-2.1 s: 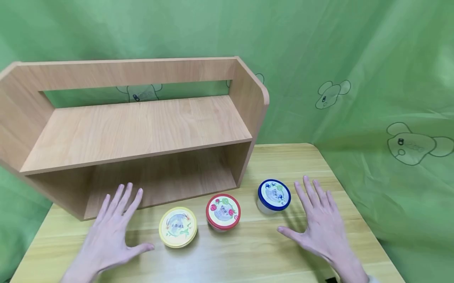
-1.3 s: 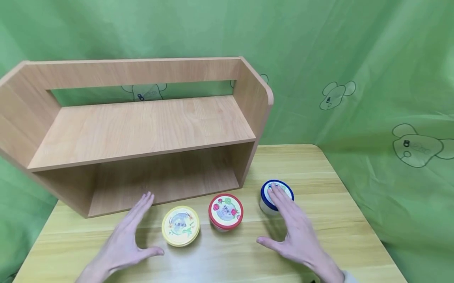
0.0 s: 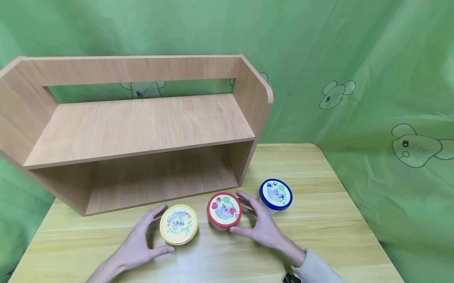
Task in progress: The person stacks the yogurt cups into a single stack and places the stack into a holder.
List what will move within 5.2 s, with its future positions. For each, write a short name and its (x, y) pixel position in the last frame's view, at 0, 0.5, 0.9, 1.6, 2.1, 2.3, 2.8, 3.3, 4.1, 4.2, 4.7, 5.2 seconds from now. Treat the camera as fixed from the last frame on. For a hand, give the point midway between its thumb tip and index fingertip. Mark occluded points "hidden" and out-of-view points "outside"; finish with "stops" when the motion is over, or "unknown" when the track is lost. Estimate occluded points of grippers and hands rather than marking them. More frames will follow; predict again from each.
yogurt cup with red lid: (224, 211) (225, 211) (224, 211) (224, 211) (225, 213) (225, 213) (226, 209) (226, 205) (216, 204) (214, 204) (201, 205) (191, 209)
right hand: (245, 208) (242, 208) (241, 209) (239, 209) (240, 211) (240, 212) (241, 208) (241, 203) (231, 202) (229, 203) (218, 204) (210, 207)

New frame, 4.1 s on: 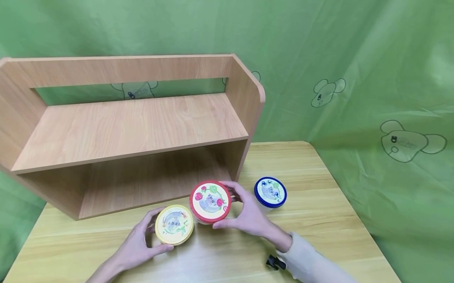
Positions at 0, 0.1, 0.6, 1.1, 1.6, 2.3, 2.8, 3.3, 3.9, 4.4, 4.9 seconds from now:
yogurt cup with yellow lid: (175, 226) (174, 226) (173, 227) (172, 230) (171, 234) (172, 237) (173, 240) stops
yogurt cup with red lid: (211, 204) (209, 204) (196, 205) (186, 209) (181, 212) (178, 213) (175, 214) stops
right hand: (226, 201) (224, 202) (213, 203) (205, 207) (200, 209) (197, 210) (194, 209) (193, 209) (208, 204) (231, 196) (255, 189)

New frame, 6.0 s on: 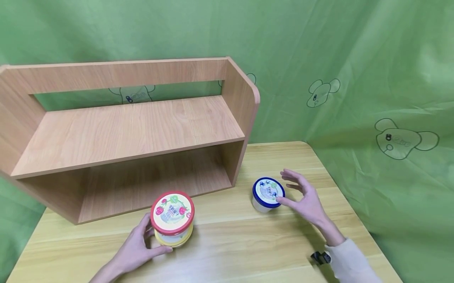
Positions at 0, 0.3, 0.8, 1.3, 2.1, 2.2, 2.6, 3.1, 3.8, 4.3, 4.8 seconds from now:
yogurt cup with blue lid: (268, 195) (268, 195) (268, 195) (268, 195) (268, 195) (267, 195) (267, 195) (265, 192) (253, 187) (247, 186) (238, 185)
right hand: (291, 183) (289, 186) (287, 189) (284, 192) (284, 193) (283, 193) (283, 193) (281, 189) (269, 186) (264, 185) (255, 184)

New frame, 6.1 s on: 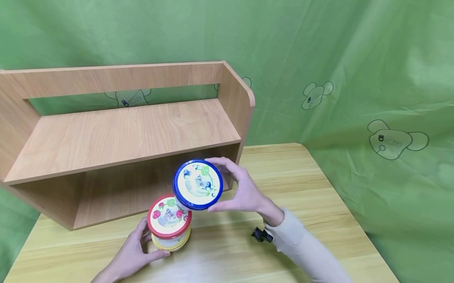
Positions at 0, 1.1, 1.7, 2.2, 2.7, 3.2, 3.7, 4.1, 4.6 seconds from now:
yogurt cup with blue lid: (197, 186) (176, 199) (168, 201) stops
right hand: (217, 182) (196, 194) (190, 194) (188, 192) (194, 190) (217, 175) (249, 153) (267, 130) (266, 106)

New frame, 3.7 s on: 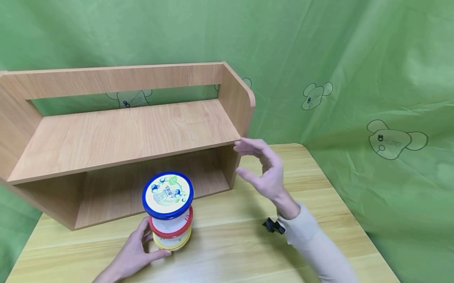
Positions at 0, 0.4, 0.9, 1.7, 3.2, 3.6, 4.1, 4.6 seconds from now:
yogurt cup with yellow lid: (172, 246) (172, 246) (172, 246) (172, 245) (174, 242) (174, 236) (173, 226) (169, 214)
yogurt cup with red lid: (171, 235) (171, 235) (171, 235) (171, 235) (178, 230) (179, 224) (178, 213) (177, 196)
yogurt cup with blue lid: (168, 201) (168, 201) (168, 201) (168, 201) (168, 195) (167, 186) (163, 172) (156, 153)
left hand: (179, 227) (179, 228) (179, 228) (179, 228) (182, 226) (181, 223) (179, 216) (175, 205)
right hand: (249, 153) (268, 130) (266, 106) (262, 103) stops

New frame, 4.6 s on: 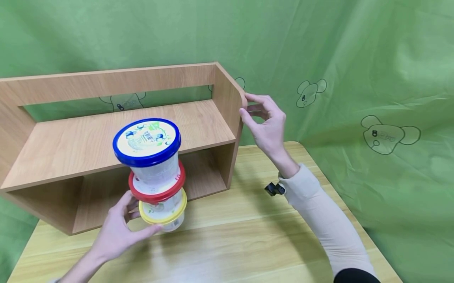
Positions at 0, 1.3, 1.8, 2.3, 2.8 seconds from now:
yogurt cup with yellow lid: (165, 215) (157, 167) (156, 152) (158, 140) (158, 134)
yogurt cup with red lid: (160, 197) (147, 136) (148, 117) (151, 105) (152, 100)
yogurt cup with blue lid: (150, 155) (129, 73) (132, 50) (139, 46) (141, 44)
left hand: (170, 207) (158, 156) (158, 138) (159, 128) (158, 121)

